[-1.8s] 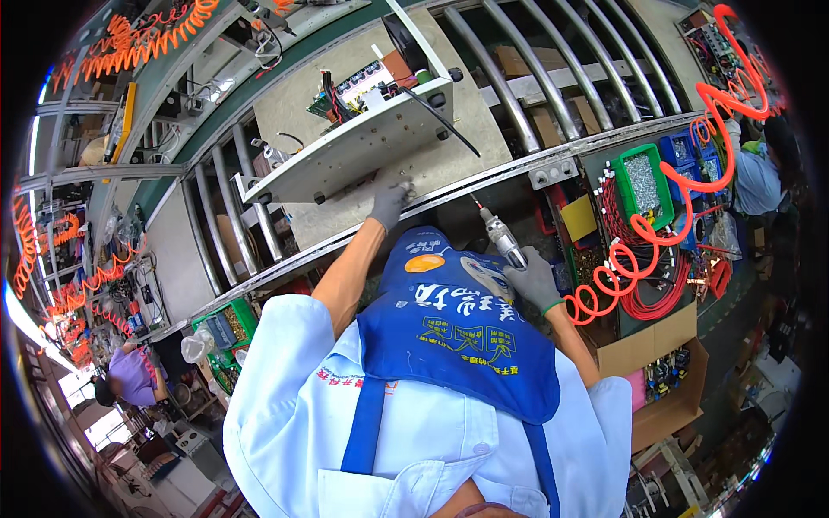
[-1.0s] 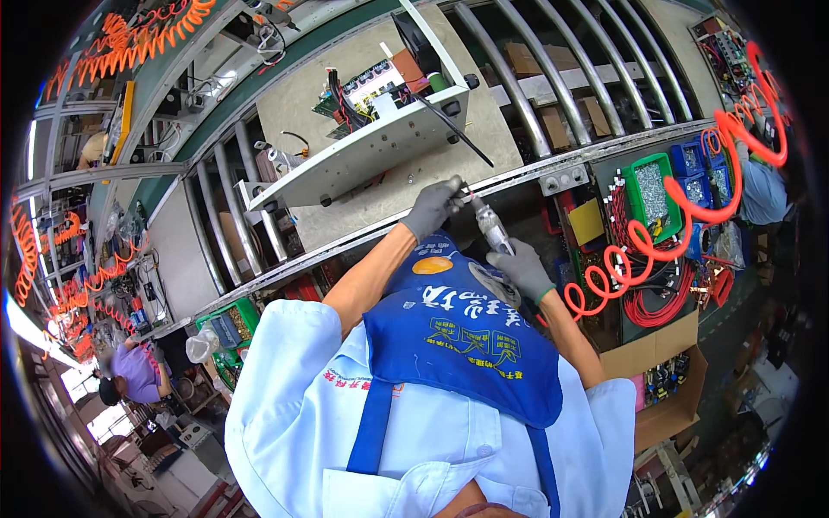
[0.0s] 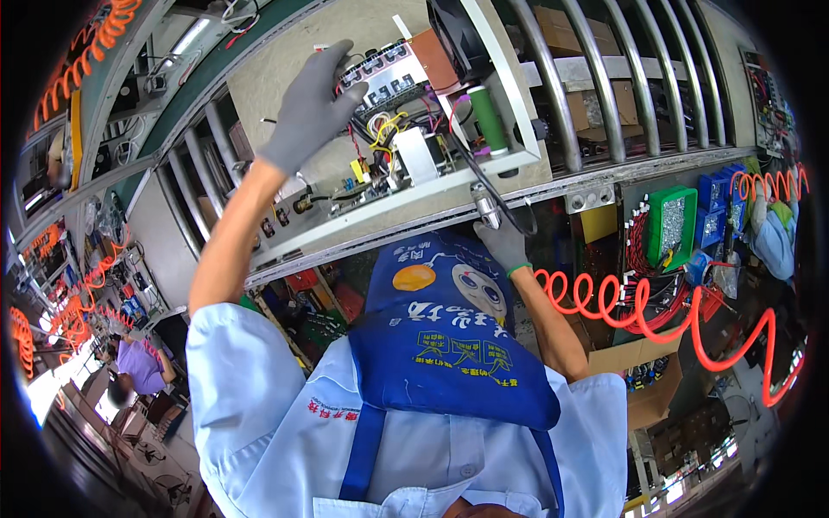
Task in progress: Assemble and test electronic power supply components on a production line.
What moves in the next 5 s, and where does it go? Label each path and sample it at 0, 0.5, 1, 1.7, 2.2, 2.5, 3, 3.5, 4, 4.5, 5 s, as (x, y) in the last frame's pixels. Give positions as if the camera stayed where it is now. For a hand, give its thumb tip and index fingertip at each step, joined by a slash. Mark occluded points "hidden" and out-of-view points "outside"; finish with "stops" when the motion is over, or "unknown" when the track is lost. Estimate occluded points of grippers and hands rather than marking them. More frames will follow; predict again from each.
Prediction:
silver pneumatic screwdriver: (486, 206) hidden hidden hidden hidden hidden (496, 201) (510, 245) (518, 259) stops
grey metal power supply chassis: (395, 162) (413, 189) (416, 203) (419, 206) (422, 201) (423, 194) (407, 170) (397, 147) stops
left hand: (366, 96)/(351, 53) (386, 111)/(381, 46) (392, 107)/(384, 43) (390, 104)/(385, 42) (392, 104)/(387, 42) (399, 100)/(391, 37) (389, 93)/(391, 32) (474, 201)/(472, 193) (477, 184)/(476, 182) (485, 201)/(491, 200) (488, 209)/(476, 221)
right hand: (478, 228)/(487, 225) (469, 234)/(475, 229) (480, 241)/(483, 229) (488, 246)/(491, 241) (486, 233)/(493, 226) (488, 223)/(500, 213) (488, 218)/(502, 216) (501, 266)/(512, 264) (508, 287)/(520, 280) (506, 296)/(519, 283) (511, 295)/(528, 281)

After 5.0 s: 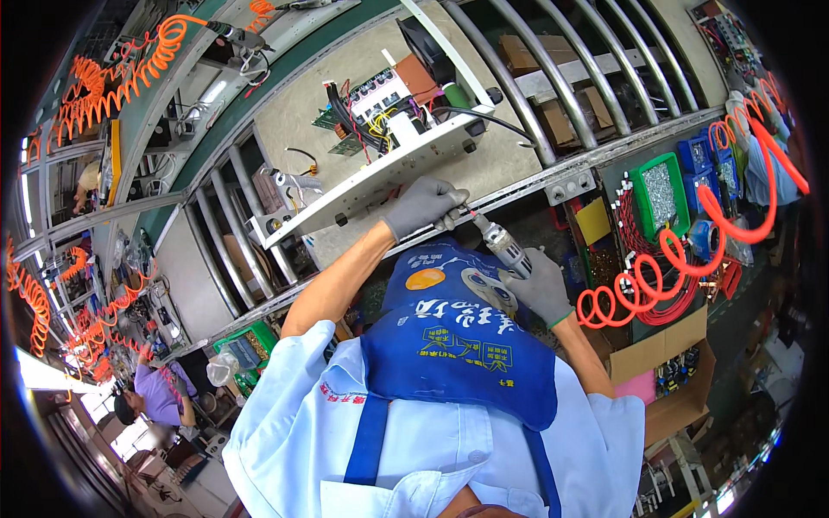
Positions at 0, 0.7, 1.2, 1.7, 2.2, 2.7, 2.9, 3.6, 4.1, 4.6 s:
silver pneumatic screwdriver: (501, 245) (494, 218) (499, 226) (501, 226) (500, 224) (494, 215) (488, 209) (514, 252) (499, 264) (483, 267)
grey metal power supply chassis: (378, 153) (402, 173) (412, 192) (414, 191) (415, 190) (411, 182) (404, 170) (373, 151) stops
left hand: (465, 195)/(459, 210) (376, 124)/(364, 77) (378, 132)/(376, 80) unknown
right hand: (504, 276)/(520, 263) (488, 242)/(501, 239) (491, 243)/(504, 241) (492, 243)/(505, 241) (489, 235)/(499, 235) (484, 228)/(497, 229) (480, 226)/(493, 226) (507, 278)/(519, 276) (497, 294)/(510, 282) (486, 301)/(497, 286)

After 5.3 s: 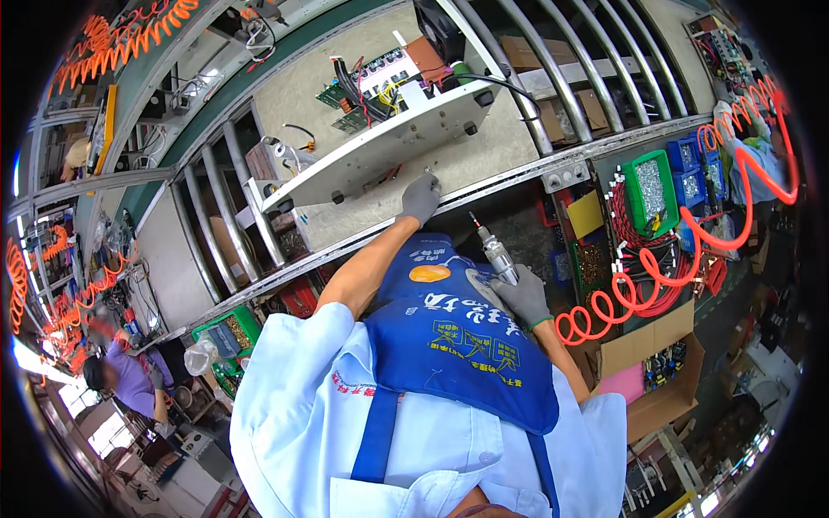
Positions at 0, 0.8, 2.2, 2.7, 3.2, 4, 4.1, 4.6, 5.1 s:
silver pneumatic screwdriver: (497, 256) (534, 267) hidden hidden hidden hidden hidden hidden hidden
cardboard box of circuit boards with pink foam: (652, 372) (652, 372) (652, 372) (652, 372) (652, 372) (635, 377) (634, 391) (637, 385) (637, 385)
left hand: (437, 183)/(433, 181) (483, 185)/(481, 186) (426, 337)/(432, 336) (536, 310)/(532, 308) (506, 409)/(511, 405) (597, 404)/(606, 393) (573, 430)/(580, 419) (639, 460)/(641, 457) (663, 461)/(663, 456)
right hand: (495, 283)/(509, 277) (528, 297)/(541, 293) (539, 181)/(548, 174) (490, 167)/(492, 158) (428, 319)/(430, 307) (438, 389)/(435, 383) (437, 397)/(436, 392) (476, 438)/(475, 432) (606, 499)/(605, 500)

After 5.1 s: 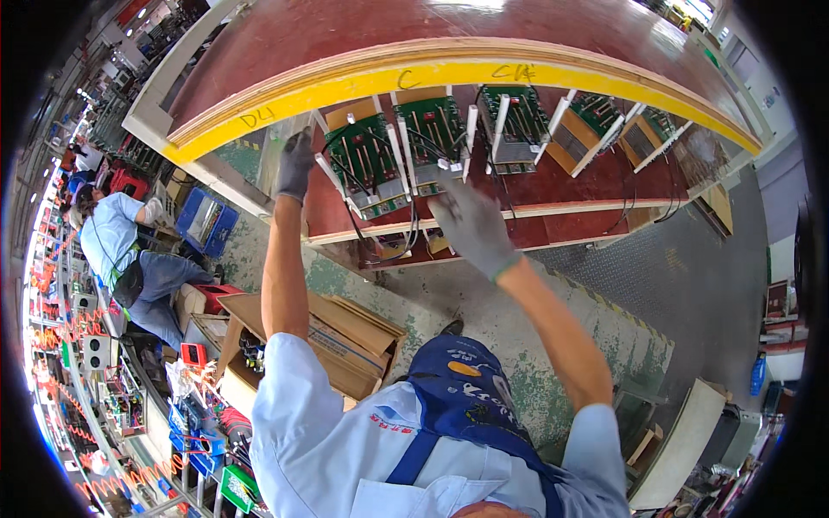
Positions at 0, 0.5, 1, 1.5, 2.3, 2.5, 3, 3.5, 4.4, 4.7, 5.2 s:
green circuit board module with white posts: (364, 162) (367, 163) (367, 163) (355, 203) (550, 445) outside outside outside outside outside outside
left hand: (305, 135)/(308, 135) (319, 153)/(346, 159) (336, 141)/(360, 134) (306, 195)/(332, 182) (562, 400)/(568, 398) (568, 506)/(564, 503) outside unknown
right hand: (436, 211)/(445, 190) (380, 130)/(395, 132) (380, 141)/(386, 136) (381, 205)/(386, 193) (505, 508)/(517, 510) outside outside outside outside outside outside

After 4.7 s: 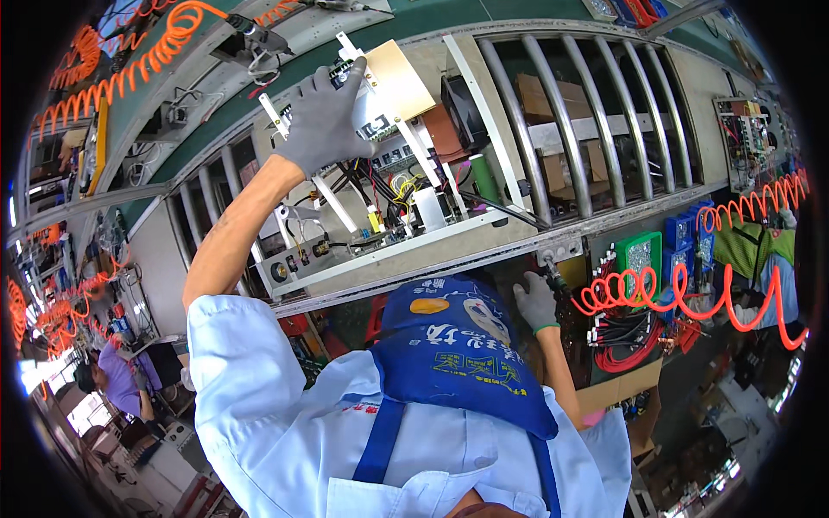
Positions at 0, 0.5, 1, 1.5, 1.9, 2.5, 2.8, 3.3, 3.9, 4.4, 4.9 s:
silver pneumatic screwdriver: hidden hidden hidden hidden hidden hidden hidden hidden (538, 258) (524, 308) (518, 309)
grey metal power supply chassis: (408, 220) (408, 220) (408, 220) (402, 220) (400, 222) (404, 215) (404, 216) (396, 208) stops
green circuit board module with white posts: (356, 119) (362, 122) (383, 137) (382, 130) (386, 132) (390, 131) (402, 125) (401, 130) (389, 135) stops
left hand: (367, 142)/(360, 59) (376, 148)/(372, 69) (388, 170)/(402, 85) (388, 174)/(400, 88) (393, 171)/(401, 88) (389, 171)/(400, 87) (406, 165)/(419, 82) (407, 166)/(410, 80) (442, 255)/(437, 241) (448, 223)/(446, 219) (486, 267)/(493, 261)
right hand: (518, 287)/(528, 274) (500, 289)/(509, 278) (507, 262)/(520, 246) (487, 231)/(501, 214) (487, 227)/(505, 206) (489, 226)/(506, 205) (489, 230)/(504, 206) (503, 265)/(513, 252) (530, 273)/(531, 271) (527, 337)/(536, 324) (523, 342)/(531, 322)

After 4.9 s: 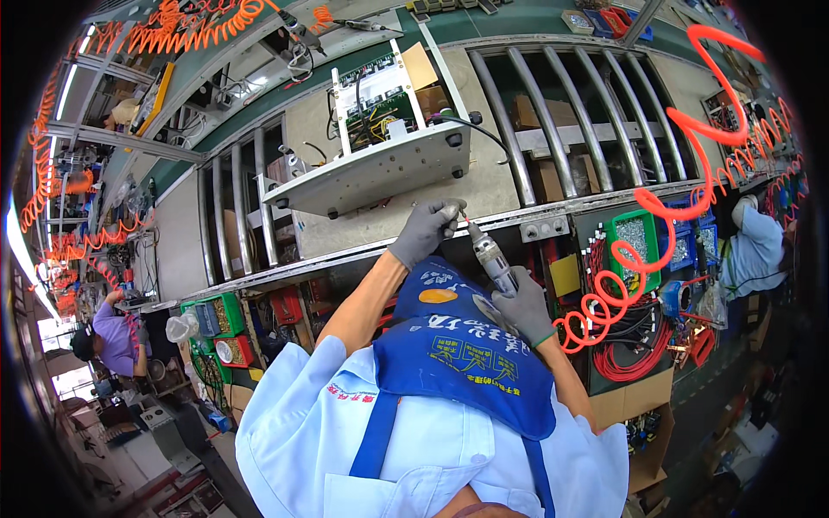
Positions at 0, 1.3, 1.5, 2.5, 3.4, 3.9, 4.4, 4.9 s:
silver pneumatic screwdriver: (491, 258) (474, 233) (468, 233) (476, 243) (475, 239) (474, 234) (478, 257) (495, 283)
grey metal power supply chassis: (373, 162) (373, 162) (373, 162) (391, 185) (387, 188) (394, 184) (383, 164) (383, 164)
left hand: (456, 208)/(465, 209) (352, 132)/(339, 133) (358, 144)/(348, 159) (354, 149)/(352, 159) (361, 149)/(357, 159) (364, 148)/(360, 158) (353, 161)/(347, 158) (421, 210)/(419, 207)
right hand: (497, 295)/(507, 276) (466, 261)/(479, 251) (462, 258)/(475, 249) (466, 258)/(478, 249) (461, 250)/(475, 249) (460, 247)/(476, 242) (466, 278)/(481, 271) (482, 307)/(496, 301)

